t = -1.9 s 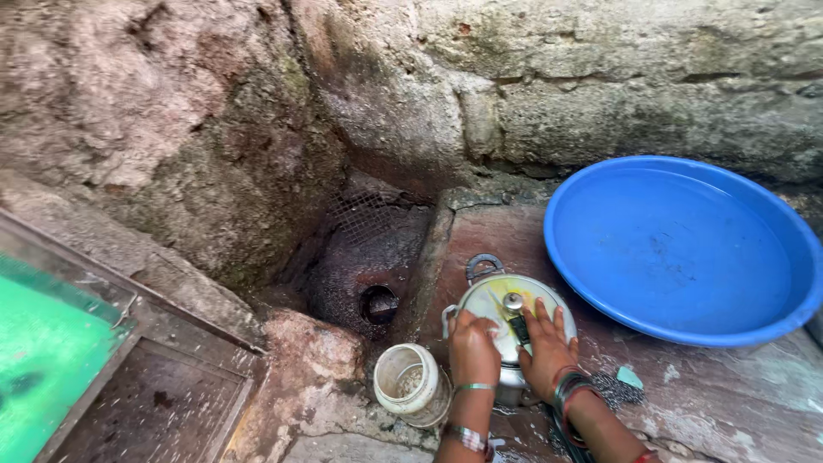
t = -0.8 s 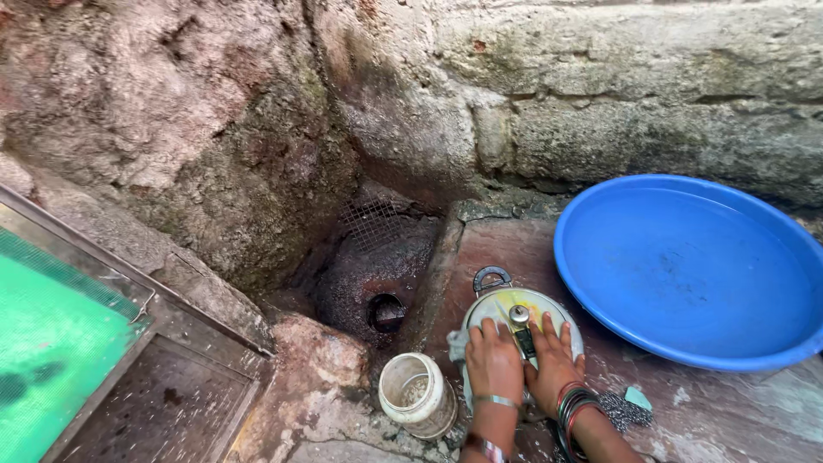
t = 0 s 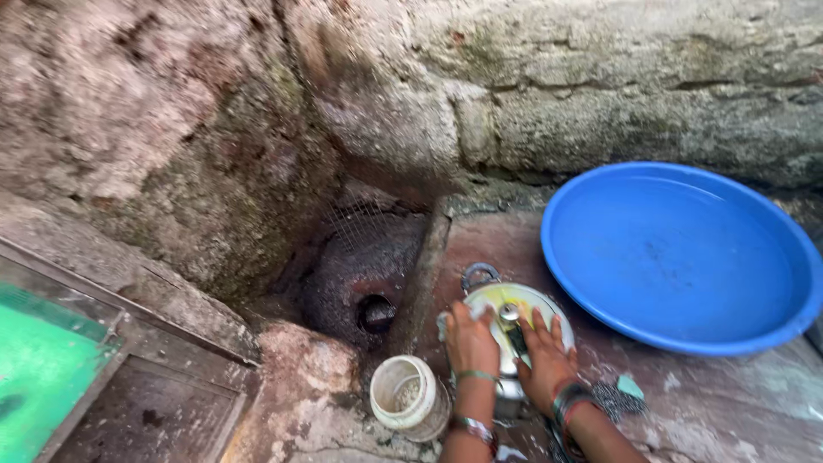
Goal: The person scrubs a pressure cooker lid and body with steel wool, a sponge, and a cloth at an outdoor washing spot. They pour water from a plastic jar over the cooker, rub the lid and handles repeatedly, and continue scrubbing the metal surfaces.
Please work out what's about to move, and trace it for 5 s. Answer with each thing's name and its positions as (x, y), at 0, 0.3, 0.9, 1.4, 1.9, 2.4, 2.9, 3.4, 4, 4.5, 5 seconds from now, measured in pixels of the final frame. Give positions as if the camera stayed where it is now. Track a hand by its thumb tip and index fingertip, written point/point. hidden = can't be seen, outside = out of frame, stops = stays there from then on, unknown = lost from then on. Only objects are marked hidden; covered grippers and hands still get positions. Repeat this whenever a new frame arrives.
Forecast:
light grey cloth: (464, 318) (464, 321) (459, 324) (455, 317) (464, 306) (474, 363) (464, 351) (463, 339) (461, 341) (465, 348) (467, 352)
left hand: (486, 315)/(476, 313) (486, 320)/(481, 313) (483, 325)/(480, 307) (479, 311)/(476, 300) (479, 309)/(478, 293) (502, 367)/(501, 340) (486, 362)/(492, 340) (481, 353)/(488, 325) (496, 345)/(497, 332) (506, 345)/(507, 340) (507, 350)/(507, 347)
right hand: (520, 366)/(523, 316) (516, 366)/(520, 317) (514, 364)/(519, 316) (511, 363)/(517, 315) (513, 363)/(518, 316) (515, 361)/(519, 314) (522, 368)/(525, 322) (521, 366)/(515, 324) (528, 378)/(557, 376) (534, 383)/(551, 378) (529, 384)/(546, 383)

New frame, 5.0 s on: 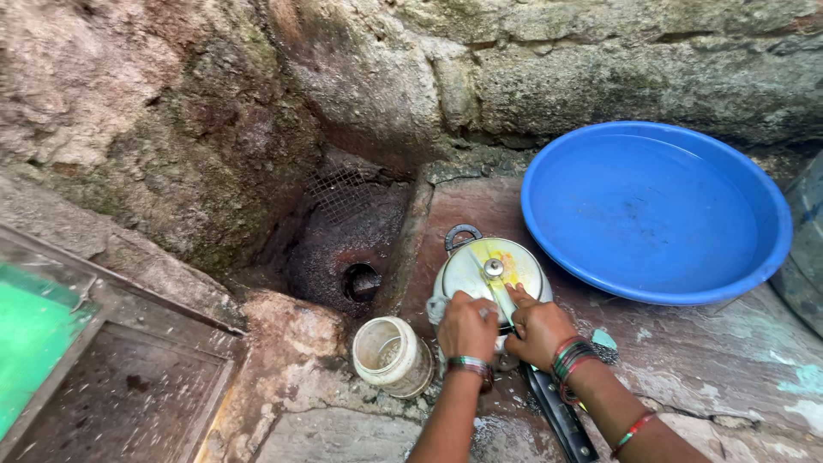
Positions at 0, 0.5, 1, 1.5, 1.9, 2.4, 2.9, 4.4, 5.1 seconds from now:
light grey cloth: (449, 311) (441, 295) (442, 304) (441, 304) (441, 311) (445, 308) (445, 313) (446, 313) (440, 283)
left hand: (488, 307)/(488, 305) (479, 299)/(482, 285) (483, 301)/(482, 290) (475, 287)/(476, 265) (482, 292)/(474, 270) (485, 297)/(478, 274) (484, 295)/(478, 274) (489, 309)/(477, 276) (470, 274)/(470, 262)
right hand: (510, 338)/(526, 336) (510, 336)/(528, 333) (511, 337)/(529, 335) (512, 337)/(529, 334) (510, 339)/(526, 332) (510, 337)/(522, 332) (512, 340)/(522, 334) (515, 340)/(527, 337) (515, 341)/(516, 315)

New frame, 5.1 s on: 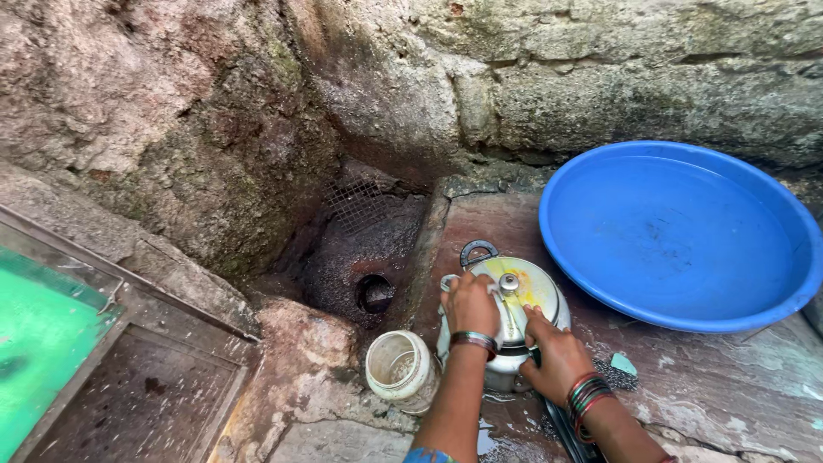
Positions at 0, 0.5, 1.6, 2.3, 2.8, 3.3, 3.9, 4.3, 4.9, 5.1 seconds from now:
light grey cloth: (457, 301) (462, 334) (465, 312) (467, 307) (465, 307) (470, 306) (471, 320) (460, 312) (458, 323) (464, 306)
left hand: (487, 293)/(488, 282) (505, 320)/(506, 304) (506, 320)/(518, 298) (508, 323)/(515, 295) (507, 322)/(516, 296) (503, 325)/(514, 296) (494, 332)/(491, 299) (493, 310)/(489, 282) (499, 317)/(492, 286) (489, 305)/(490, 277)

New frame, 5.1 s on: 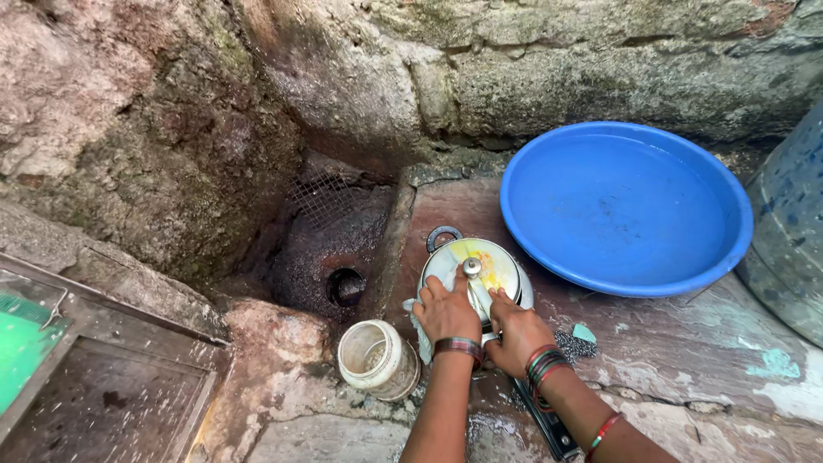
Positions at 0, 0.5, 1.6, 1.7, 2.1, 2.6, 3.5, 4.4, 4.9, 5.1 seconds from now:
light grey cloth: (433, 296) (425, 296) (447, 305) (446, 289) (445, 283) (425, 260) (417, 295) (419, 295) stops
left hand: (457, 293)/(456, 265) (452, 288)/(459, 260) (456, 277)/(464, 257) (456, 273)/(461, 249) (451, 269)/(453, 246) (428, 263)/(432, 248) (457, 270)/(470, 262) (457, 279)/(464, 259) (453, 294)/(457, 265) (451, 283)/(449, 256)
right hand: (494, 344)/(500, 326) (480, 325)/(484, 264) (489, 329)/(488, 267) (489, 330)/(487, 269) (488, 332)/(487, 269) (488, 332)/(487, 271) (491, 337)/(487, 273) stops

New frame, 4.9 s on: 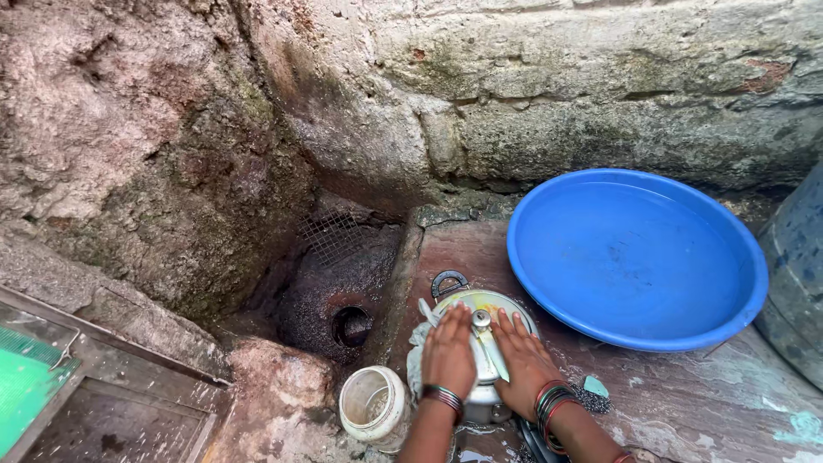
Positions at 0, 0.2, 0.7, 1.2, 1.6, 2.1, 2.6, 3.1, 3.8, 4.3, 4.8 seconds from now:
metal pressure cooker lid: (481, 334) (481, 334) (481, 334) (481, 334) (481, 334) (481, 334) (481, 334) (482, 332) (456, 306) (495, 342) (489, 372)
light grey cloth: (426, 340) (425, 344) (441, 354) (446, 368) (471, 366) (466, 366) (476, 373) (460, 389) (425, 372) (441, 378) (458, 397)
left hand: (458, 339)/(462, 309) (457, 327)/(455, 299) (478, 358)/(456, 304) (483, 383)/(467, 330) (452, 348)/(444, 338) (486, 357)/(483, 342) (487, 359)/(485, 346) (418, 333)/(424, 335) (387, 327)/(394, 326) (412, 337)/(419, 339) (440, 355)/(440, 348)
right hand: (500, 382)/(494, 319) (501, 383)/(495, 318) (504, 379)/(499, 316) (502, 379)/(499, 315) (502, 380)/(500, 316) (502, 376)/(500, 316) (504, 380)/(499, 316) (519, 375)/(493, 321) (503, 334)/(499, 317) (530, 320)/(518, 315) (522, 319)/(515, 317)

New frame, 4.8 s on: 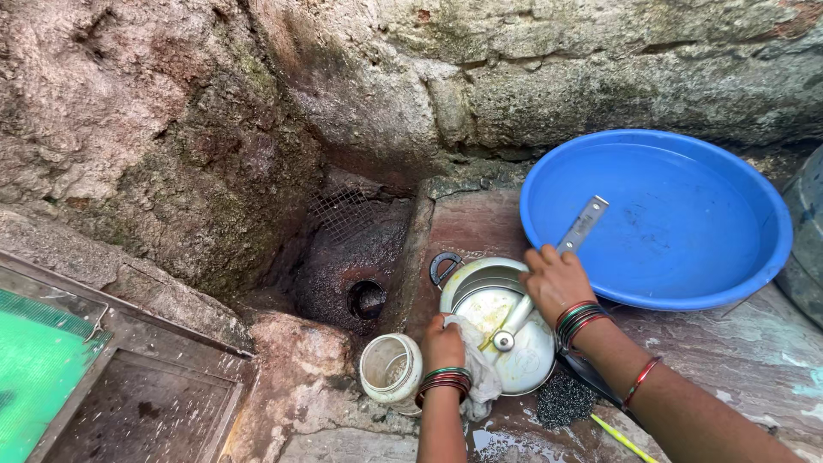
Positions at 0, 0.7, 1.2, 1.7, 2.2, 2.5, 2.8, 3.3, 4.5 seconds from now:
metal pressure cooker lid: (502, 338) (498, 329) (510, 315) (503, 317) stops
light grey cloth: (472, 364) (477, 355) (471, 357) (446, 360) (449, 354) (442, 346) (446, 341) (448, 350) (443, 337)
left hand: (453, 324)/(454, 318) (462, 322)/(449, 320) (430, 326)/(432, 323) (484, 334)/(483, 316) (485, 334)/(493, 326) (477, 316)/(487, 310) (480, 318)/(493, 311) (480, 331)/(491, 326) (485, 306)/(493, 298)
right hand: (534, 285)/(527, 284) (492, 354)/(495, 299) (505, 311)/(512, 289) (499, 365)/(510, 279) (502, 367)/(518, 275) (502, 371)/(517, 280) stops

